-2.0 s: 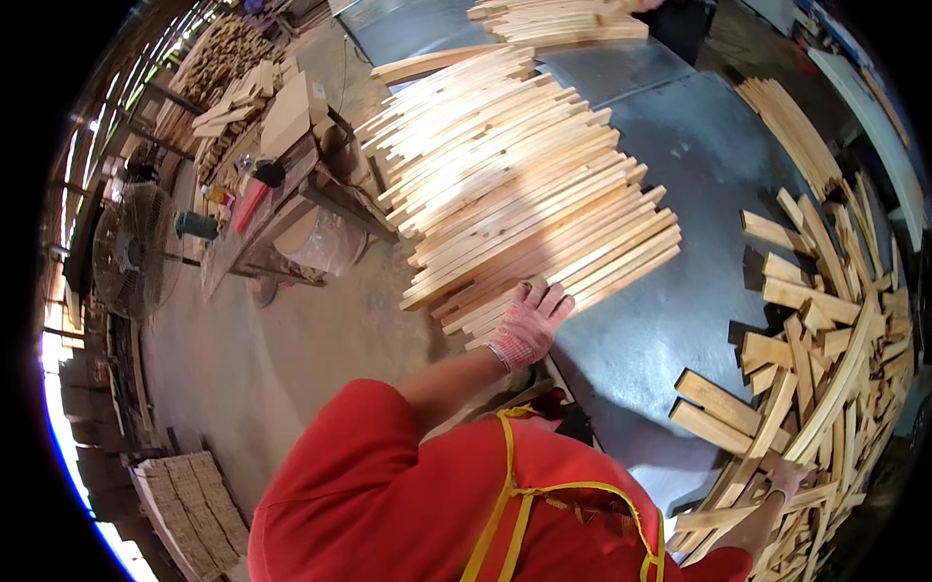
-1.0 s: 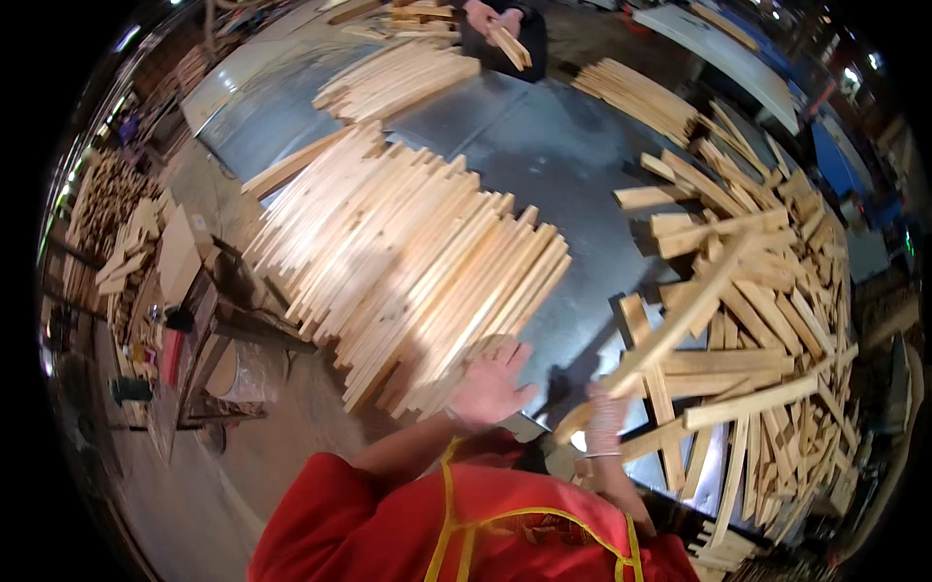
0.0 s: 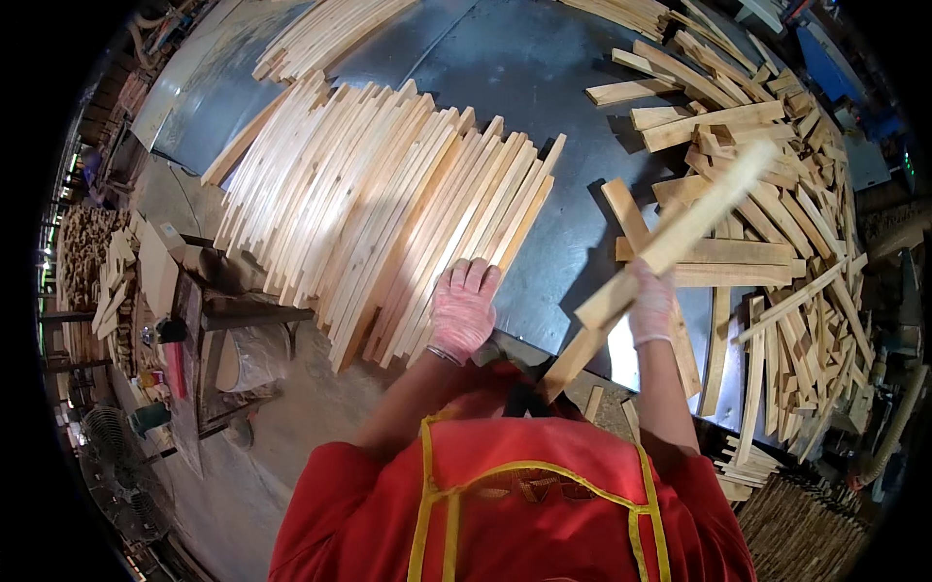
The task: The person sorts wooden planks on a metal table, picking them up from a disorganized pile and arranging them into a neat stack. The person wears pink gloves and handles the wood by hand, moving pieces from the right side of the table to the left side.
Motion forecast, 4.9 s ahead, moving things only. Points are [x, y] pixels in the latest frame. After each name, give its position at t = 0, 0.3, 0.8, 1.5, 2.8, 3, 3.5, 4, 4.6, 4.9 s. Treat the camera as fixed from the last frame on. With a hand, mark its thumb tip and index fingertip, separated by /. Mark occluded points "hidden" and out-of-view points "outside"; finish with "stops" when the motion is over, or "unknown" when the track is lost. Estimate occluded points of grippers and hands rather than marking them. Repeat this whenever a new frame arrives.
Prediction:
row of stacked wooden planks: [382, 218] [382, 218] [382, 218] [382, 218] [382, 218] [382, 218] [382, 218] [382, 218] [408, 210] [405, 220]
pale wide wooden plank: [680, 236] [552, 198] [541, 217] [527, 234] [527, 234] [527, 234] hidden hidden hidden hidden
long tan wooden plank: [578, 354] [578, 354] [562, 291] [531, 240] [531, 256] [531, 256] hidden hidden hidden hidden
tan wooden plank: [651, 279] [651, 279] [651, 279] [620, 271] [640, 235] [640, 235] [635, 244] [663, 135] [670, 240] [670, 240]
brownish wooden plank: hidden [782, 305] [782, 305] [782, 305] [782, 305] [735, 315] [675, 249] [576, 287] hidden hidden
flat tan wooden plank: [706, 252] [706, 252] [706, 252] [706, 252] [706, 252] [706, 252] [706, 252] [706, 252] [550, 263] [545, 271]
left hand: [492, 305]/[496, 269] [524, 312]/[507, 271] [511, 328]/[498, 292] [492, 330]/[484, 294] [482, 352]/[481, 325] [510, 349]/[508, 311] [569, 331]/[566, 304] [507, 336]/[506, 301] [388, 292]/[355, 257] [408, 311]/[390, 294]
right hand: [638, 259]/[656, 252] [549, 260]/[568, 234] [559, 303]/[566, 283] [611, 308]/[634, 272] [656, 312]/[680, 279] [717, 344]/[736, 325] [646, 272]/[658, 227] [678, 199]/[690, 169] [533, 266]/[548, 257] [549, 282]/[563, 273]

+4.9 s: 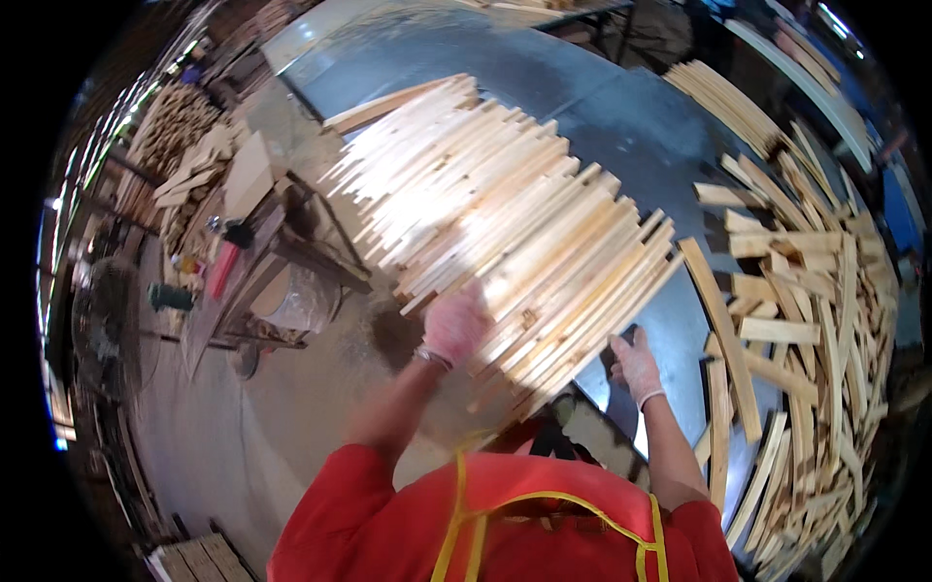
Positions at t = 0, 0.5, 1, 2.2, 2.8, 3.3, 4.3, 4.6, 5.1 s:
row of stacked wooden planks: [502, 240] [484, 206] [449, 146] [435, 156] stops
tan wooden plank: [724, 338] [724, 338] [724, 338] [707, 293] [551, 244] [530, 223] [523, 224] [508, 199] hidden
dark wooden plank: hidden hidden hidden hidden hidden hidden [651, 312] [651, 312] [663, 349]
left hand: [484, 314]/[473, 293] [551, 347]/[560, 313] [464, 241]/[475, 206] [484, 329]/[499, 299] [354, 194]/[344, 192] [350, 170]/[362, 181] [379, 164]/[377, 147] [395, 218]/[394, 218] [457, 244]/[467, 219]
right hand: [613, 338]/[626, 336] [594, 339]/[590, 338] [494, 218]/[497, 233] [698, 312]/[722, 290] [589, 198]/[585, 207] [520, 226]/[553, 226] [516, 228]/[544, 226] [481, 212]/[511, 213] [665, 334]/[682, 352]

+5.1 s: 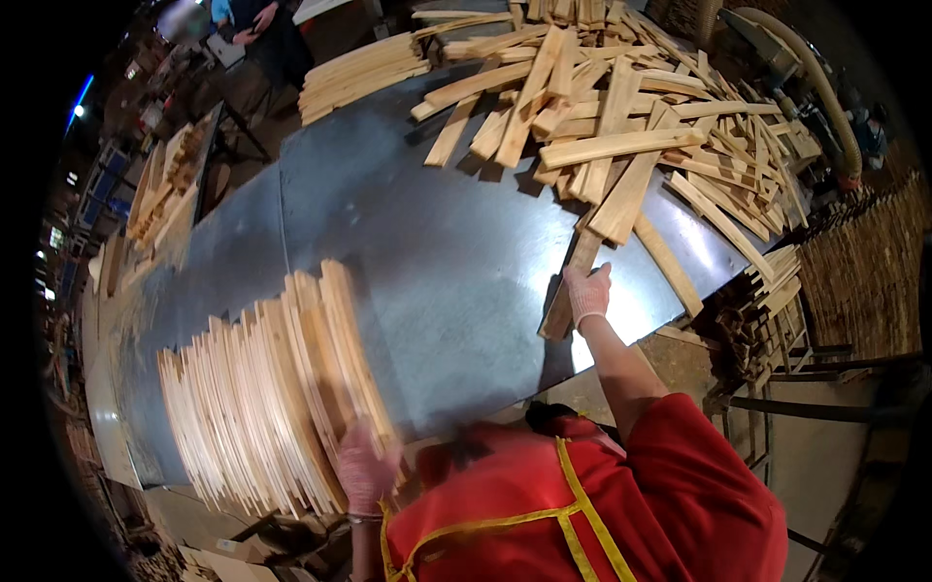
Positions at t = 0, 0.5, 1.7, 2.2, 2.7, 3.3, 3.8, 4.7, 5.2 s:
dark wooden plank: [572, 284] [527, 296] [374, 375] hidden hidden hidden hidden hidden hidden
wide wooden plank: [635, 175] [635, 178] [384, 366] [377, 365] hidden hidden hidden hidden hidden
light wooden plank: [623, 144] [623, 144] [623, 144] [623, 144] [612, 161] [512, 273] [428, 342] [391, 381] [391, 381]
tan wooden slat: hidden hidden [588, 229] [588, 229] [588, 229] [588, 229] [588, 229] [572, 269] [554, 298]
left hand: [396, 444]/[372, 423] [495, 382]/[469, 357] [346, 453]/[307, 443] [346, 457]/[307, 435] [375, 453]/[326, 435] [496, 392]/[466, 363] [466, 438]/[457, 428] [534, 376]/[503, 344] [506, 410]/[487, 388]
right hand: [555, 270]/[576, 257] [616, 216]/[635, 209] [417, 435]/[410, 397] [444, 415]/[435, 390] [607, 177]/[588, 147] [526, 318]/[507, 291] [455, 358]/[454, 352] [538, 322]/[517, 301] [609, 163]/[619, 153]

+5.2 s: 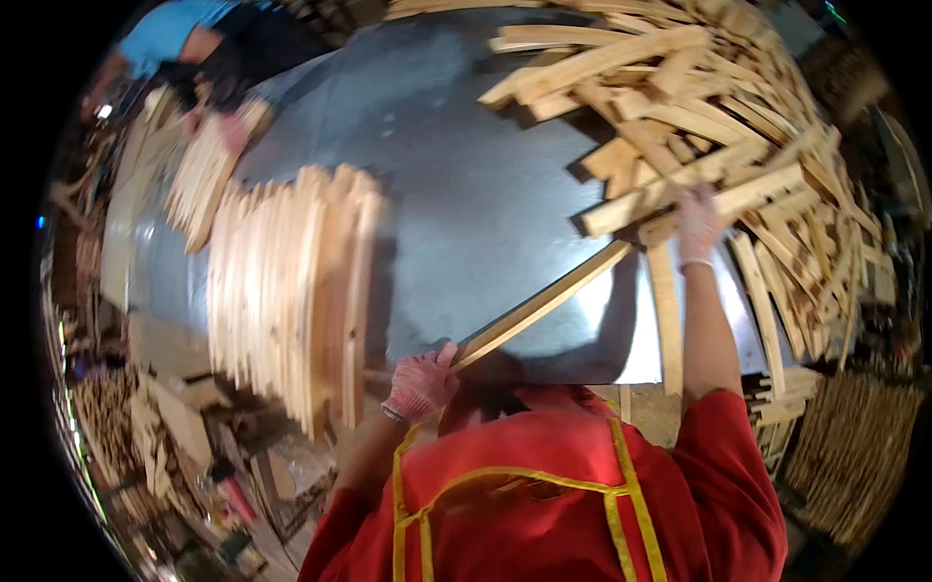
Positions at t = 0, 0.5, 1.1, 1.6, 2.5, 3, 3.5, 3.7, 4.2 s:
tan wooden slat: [539, 306] [344, 293] hidden hidden hidden hidden hidden hidden hidden
pale wooden slat: [664, 313] [607, 271] [399, 254] hidden hidden hidden hidden hidden hidden
wide knotty wooden plank: hidden [725, 218] [725, 218] [623, 244] [371, 302] hidden hidden hidden hidden
pale knotty wooden plank: hidden [665, 193] [665, 193] [665, 193] [476, 299] [383, 274] [392, 296] [392, 296] hidden
light wooden slat: hidden hidden hidden hidden [681, 234] [681, 234] [691, 228] [555, 221] [376, 310]
left hand: [451, 378]/[446, 348] [371, 376]/[353, 353] [393, 344]/[378, 314] [491, 328]/[469, 282] [340, 355]/[314, 330] [394, 378]/[364, 353] [369, 417]/[380, 421] [356, 422]/[371, 420] [354, 386]/[340, 357]
right hand: [686, 190]/[703, 185] [610, 268]/[638, 234] [593, 232]/[630, 222] [628, 225]/[647, 213] [470, 301]/[474, 291] [390, 309]/[402, 288] [668, 243]/[657, 220] [577, 223]/[581, 208] [399, 251]/[411, 240]

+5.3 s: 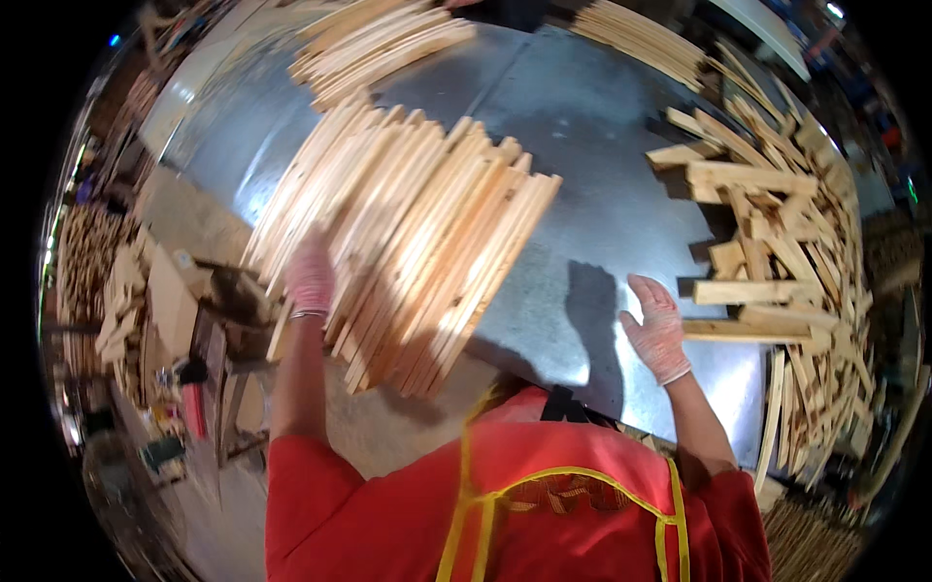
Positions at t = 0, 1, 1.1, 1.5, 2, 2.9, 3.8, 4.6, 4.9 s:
golden wooden plank: [743, 332] [721, 352] [699, 348] [551, 221] [366, 303] hidden hidden hidden hidden
pale wooden plank: [757, 292] [769, 309] [755, 305] [629, 248] [608, 232] [520, 265] hidden hidden hidden
knotty wooden plank: hidden hidden hidden hidden [754, 356] [754, 356] [747, 352] [524, 288] [524, 288]
long wooden plank: hidden hidden hidden hidden hidden [797, 323] [797, 323] [797, 323] [711, 316]
left hand: [315, 256]/[312, 236] [576, 388]/[586, 354] [546, 390]/[551, 357] [549, 345]/[527, 321] [418, 292]/[411, 282] [485, 316]/[473, 273] [629, 371]/[623, 342] [460, 332]/[452, 307] [411, 319]/[397, 280]
right hand: [620, 315]/[626, 276] [774, 309]/[766, 301] [769, 299]/[760, 288] [611, 289]/[632, 260] [546, 298]/[543, 245] [492, 339]/[499, 313] [691, 347]/[692, 326] [681, 342]/[687, 338] [701, 326]/[704, 291]

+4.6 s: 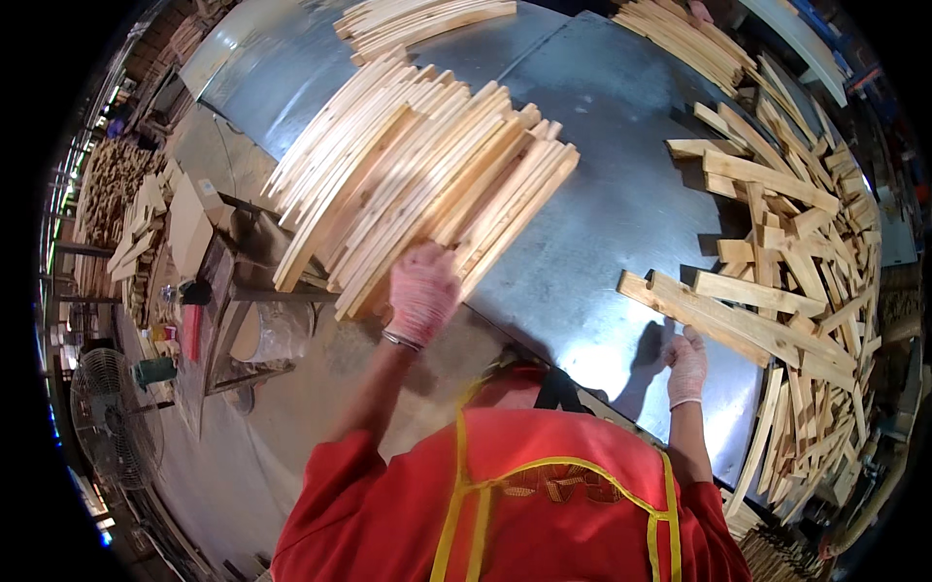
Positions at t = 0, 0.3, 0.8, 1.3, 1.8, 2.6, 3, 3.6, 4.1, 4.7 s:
wide knotty wooden plank: [692, 317] [692, 317] [692, 317] [691, 332] [575, 280] [516, 221] hidden hidden hidden hidden
long wooden plank: [743, 329] [712, 310] [816, 336] [816, 336] [657, 313] [609, 286] [642, 265] [526, 245] [504, 277] hidden
long pale wooden slat: hidden hidden hidden [728, 248] [728, 248] [728, 248] [728, 248] [709, 230] [630, 224] [553, 248]
pale wooden slat: hidden hidden hidden hidden hidden [806, 366] [806, 366] [806, 366] [806, 366] [682, 287]
left hand: [452, 277]/[449, 251] [409, 260]/[401, 220] [579, 338]/[589, 286] [619, 330]/[639, 298] [505, 373]/[511, 346] [486, 302]/[478, 259] [560, 329]/[544, 275] [492, 296]/[492, 264] [565, 346]/[547, 286] [498, 329]/[493, 301]
right hand: [679, 333]/[685, 331] [702, 321]/[709, 284] [642, 336]/[646, 319] [737, 336]/[740, 342] [650, 308]/[671, 310] [597, 302]/[598, 268] [620, 276]/[630, 262] [692, 268]/[717, 249] [608, 259]/[628, 229] [668, 274]/[685, 264]

